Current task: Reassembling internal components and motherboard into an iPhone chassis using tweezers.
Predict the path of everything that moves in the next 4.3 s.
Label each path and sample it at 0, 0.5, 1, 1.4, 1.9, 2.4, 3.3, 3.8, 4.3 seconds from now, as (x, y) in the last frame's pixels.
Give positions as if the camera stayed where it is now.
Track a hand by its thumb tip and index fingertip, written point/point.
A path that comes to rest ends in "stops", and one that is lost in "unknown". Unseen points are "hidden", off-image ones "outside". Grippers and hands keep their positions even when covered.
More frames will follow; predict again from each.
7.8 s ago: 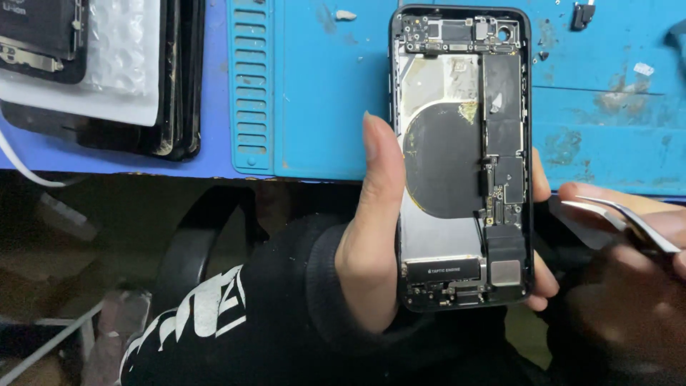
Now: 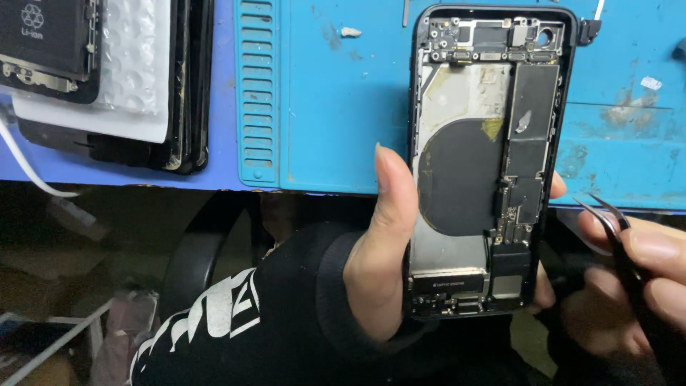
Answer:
curved black tweezers: hidden hidden hidden (593, 285) (612, 293) (634, 288) (620, 284) (615, 278) (615, 282)
left hand: (368, 164)/(501, 176) (371, 164)/(500, 175) (374, 145)/(512, 171) (379, 158)/(512, 203) (381, 143)/(526, 160) (371, 138)/(512, 176) (374, 150)/(526, 175) (380, 164)/(523, 175) (372, 161)/(516, 207)

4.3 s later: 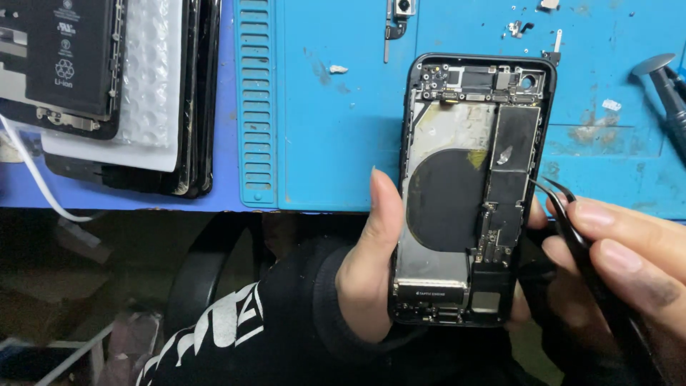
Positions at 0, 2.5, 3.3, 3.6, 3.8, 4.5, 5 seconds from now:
open iPhone chassis: (469, 191) (457, 184) (455, 189) (455, 189) (457, 189) (427, 189) (465, 210)
curved black tweezers: (600, 292) hidden (614, 307) (623, 288) (628, 277) (642, 247) (642, 229)
left hand: (366, 182)/(498, 223) (359, 157)/(487, 189) (356, 154)/(486, 183) (355, 159)/(492, 189) (355, 171)/(496, 192) (361, 229)/(452, 141) (545, 370)/(580, 202)

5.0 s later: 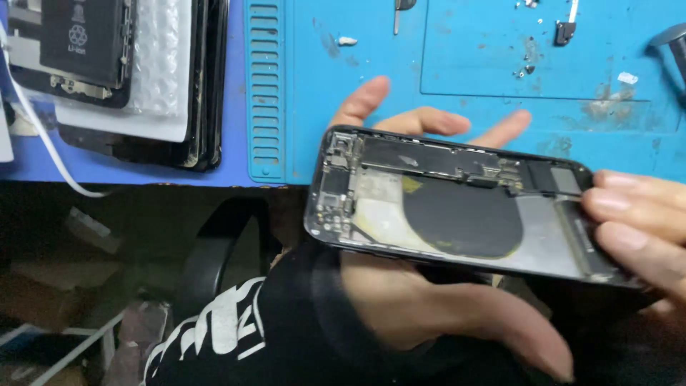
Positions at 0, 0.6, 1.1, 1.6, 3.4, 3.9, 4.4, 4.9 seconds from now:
open iPhone chassis: (463, 204) (491, 195) (487, 204) (492, 208) (490, 196) (498, 224) stops
curved black tweezers: (650, 225) (649, 193) (642, 197) (637, 201) hidden (630, 220) hidden hidden
left hand: (541, 363)/(579, 195) (464, 206)/(476, 174) (449, 185)/(461, 177) (440, 175)/(464, 156) (437, 196)/(449, 192) (432, 201)/(452, 181) (446, 187)/(469, 166) (441, 193)/(461, 175)

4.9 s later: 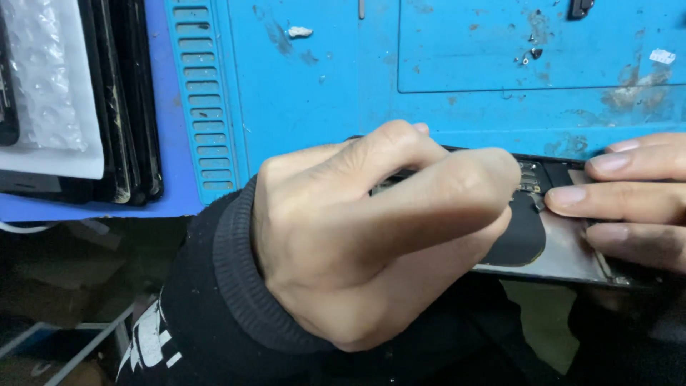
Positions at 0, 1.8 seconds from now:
left hand: (440, 226)/(466, 211) (414, 220)/(439, 217)

